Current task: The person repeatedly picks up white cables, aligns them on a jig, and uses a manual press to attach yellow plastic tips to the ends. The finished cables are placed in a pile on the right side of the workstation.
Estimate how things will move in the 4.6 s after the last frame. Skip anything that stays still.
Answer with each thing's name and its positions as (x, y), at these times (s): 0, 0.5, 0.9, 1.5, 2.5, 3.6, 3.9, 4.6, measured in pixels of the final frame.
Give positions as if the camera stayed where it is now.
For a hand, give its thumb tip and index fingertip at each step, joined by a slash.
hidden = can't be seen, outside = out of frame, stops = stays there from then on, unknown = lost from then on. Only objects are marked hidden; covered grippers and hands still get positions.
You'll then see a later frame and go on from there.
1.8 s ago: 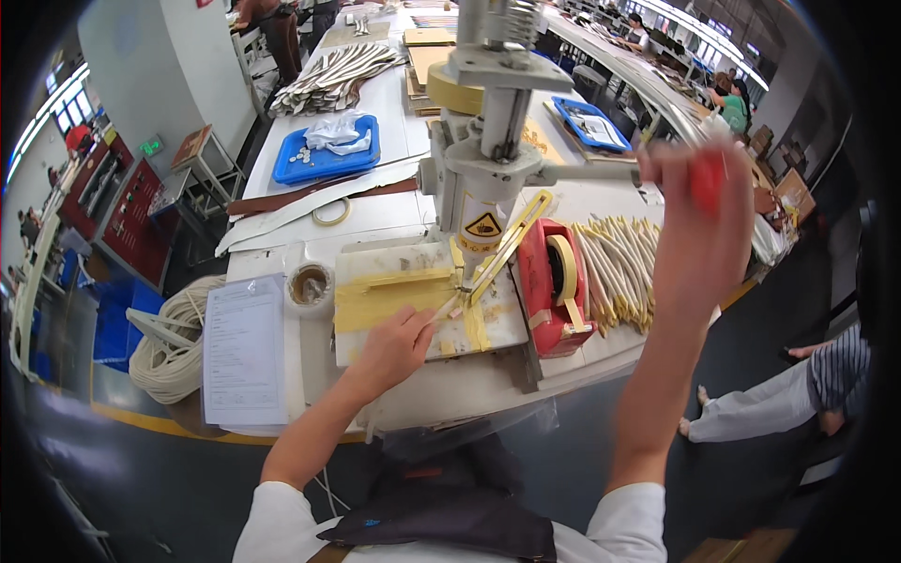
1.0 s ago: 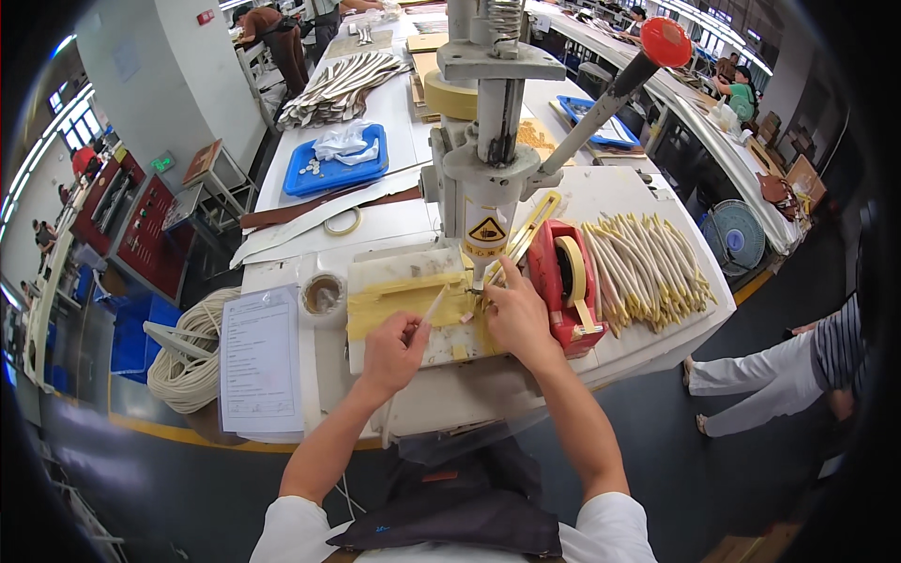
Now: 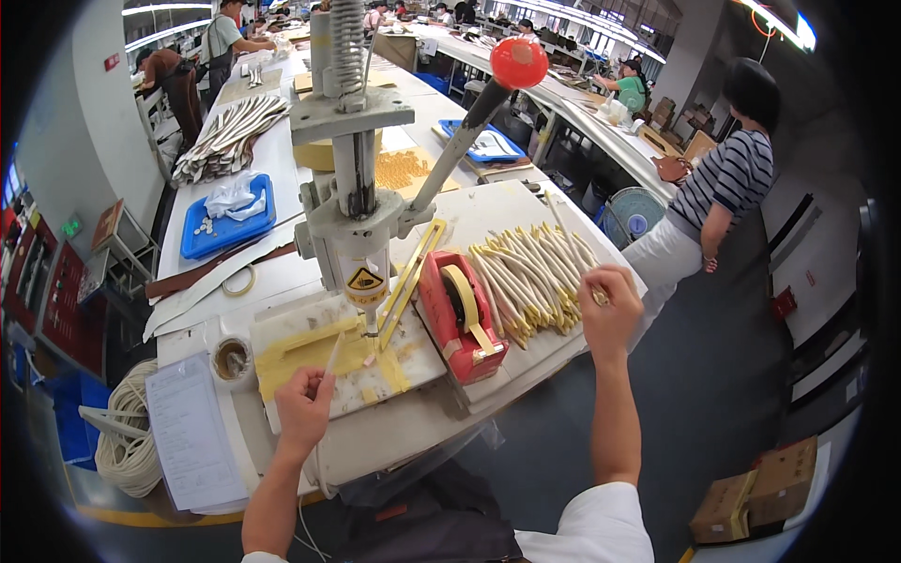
long white cable: (329, 366) (320, 371) (368, 456) (295, 408) (307, 400) (315, 395) (315, 395) (353, 421)
left hand: (328, 376)/(326, 379) (320, 389)/(320, 391) (368, 460)/(371, 452) (231, 439)/(230, 429) (259, 426)/(258, 418) (263, 422)/(261, 417) (261, 423)/(261, 417) (321, 469)/(330, 470)
right hand: (586, 283)/(590, 283) (539, 335)/(539, 325) (379, 457)/(362, 441) (369, 395)/(375, 380) (378, 382)/(376, 375) (377, 384)/(375, 376) (376, 384)/(376, 376) (482, 336)/(484, 342)

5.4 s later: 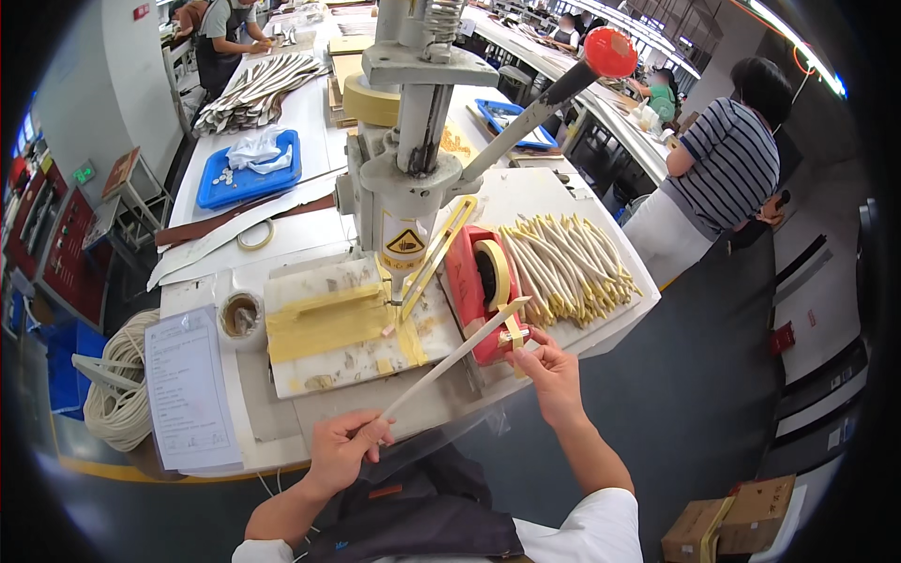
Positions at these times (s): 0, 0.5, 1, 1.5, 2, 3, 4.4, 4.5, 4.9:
long white cable: (445, 365) (468, 376) (472, 391) (474, 395) (482, 402) (501, 401) (499, 413) (492, 413) (488, 406)
small piece of yellow tape: (517, 342) (482, 425) (423, 426) (429, 433) (434, 441) (448, 428) (439, 456) (434, 459) (425, 456)
left hand: (380, 422)/(391, 420) (405, 426)/(413, 416) (416, 437)/(419, 417) (420, 442)/(425, 431) (435, 449)/(423, 441) (445, 451)/(453, 453) (428, 456)/(433, 478) (421, 456)/(431, 480) (413, 458)/(424, 469)
right hand: (516, 353)/(519, 369) (490, 414)/(496, 420) (426, 435)/(445, 435) (433, 440)/(446, 435) (445, 439)/(448, 431) (456, 453)/(461, 379) (445, 451)/(440, 446) (439, 455)/(435, 450) (425, 432)/(418, 413)

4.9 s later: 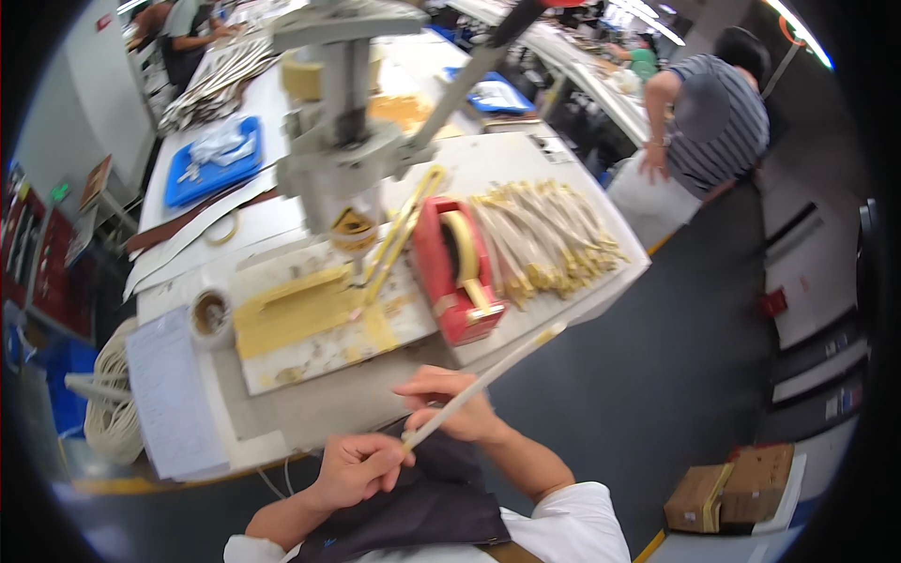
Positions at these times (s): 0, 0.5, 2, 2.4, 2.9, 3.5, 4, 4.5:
long white cable: (472, 391) (465, 374) (376, 327) (390, 331) (393, 336) (410, 397) (375, 378) (381, 338)
small piece of yellow tape: (407, 446) (405, 418) (365, 345) (385, 342) (365, 360) (396, 406) (433, 360) (351, 389)
left hand: (394, 449)/(408, 459) (408, 432)/(399, 419) (327, 402)/(319, 384) (349, 416)/(365, 419) (330, 398)/(321, 384) (301, 478)/(300, 467) (147, 474)/(133, 466) (323, 429)/(330, 412)
right hand: (406, 421)/(397, 400) (410, 423)/(403, 412) (393, 299)/(408, 258) (399, 307)/(406, 264) (417, 312)/(412, 291) (474, 357)/(461, 348) (569, 305)/(543, 295) (395, 319)/(377, 312)

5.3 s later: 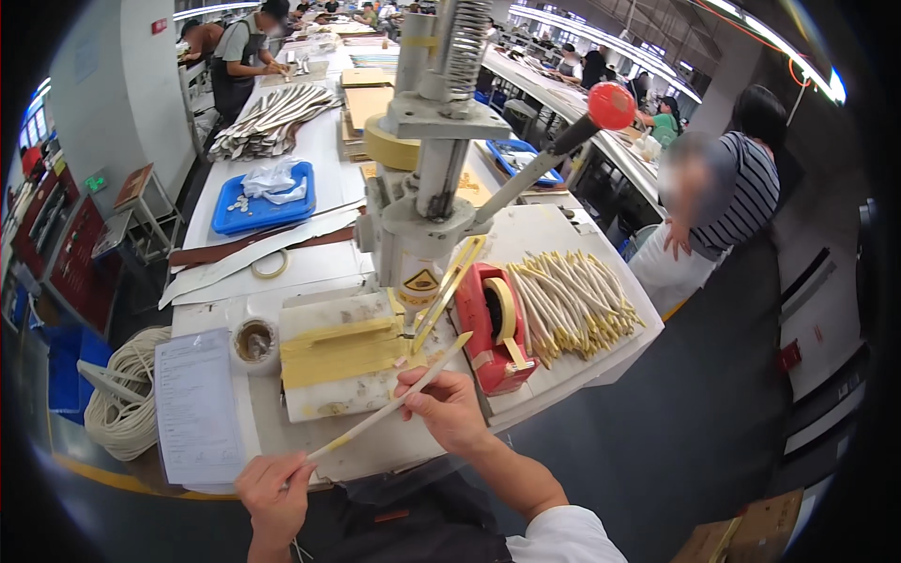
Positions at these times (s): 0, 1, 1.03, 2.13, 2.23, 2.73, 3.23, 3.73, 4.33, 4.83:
long white cable: (386, 410) (380, 415) (381, 414) (376, 380) (378, 381) (396, 373) (399, 373) (405, 361) (397, 356) (399, 356)
small piece of yellow tape: (339, 442) (330, 450) (327, 450) (350, 432) (347, 426) (366, 407) (378, 403) (390, 377) (397, 356) (400, 354)
left hand: (312, 467)/(300, 460) (304, 462)/(305, 457) (300, 456)/(302, 450) (337, 449)/(340, 446) (331, 441)/(335, 437) (354, 425)/(356, 423) (372, 420)/(368, 415) (378, 394)/(376, 389) (379, 379)/(377, 375) (381, 379)/(386, 366)
right hand: (409, 396)/(397, 374) (411, 409)/(393, 382) (411, 409)/(392, 383) (391, 361)/(382, 331) (398, 363)/(388, 335) (416, 347)/(414, 319) (412, 343)/(417, 319) (425, 330)/(447, 297) (421, 322)/(434, 301) (424, 324)/(433, 300)

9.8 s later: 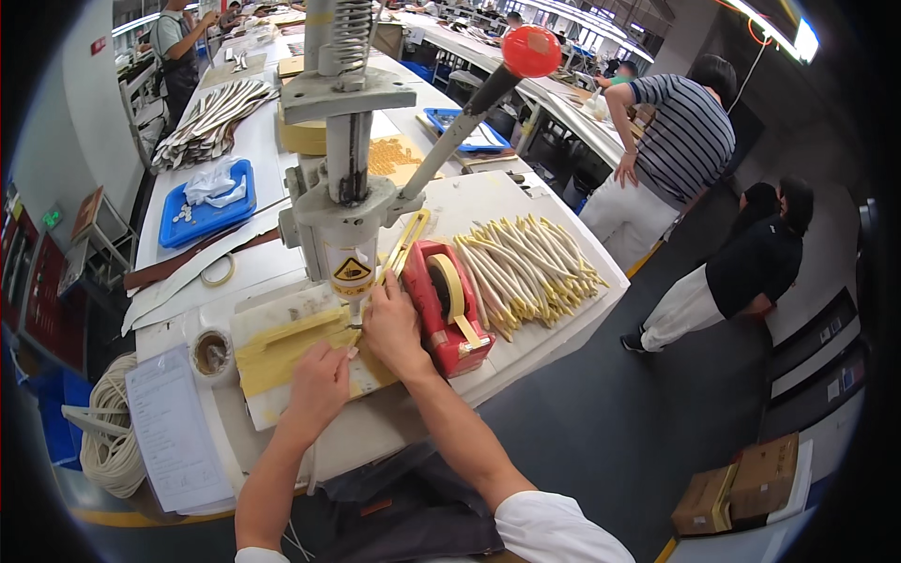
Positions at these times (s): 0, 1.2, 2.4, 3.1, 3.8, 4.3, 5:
long white cable: (355, 345) (356, 346) (355, 343) (355, 343) (368, 329) stops
right hand: (372, 305)/(379, 293) (373, 305)/(379, 294) (372, 308)/(376, 282) (372, 309)/(376, 283) (392, 339)/(387, 311) outside outside/(518, 37)

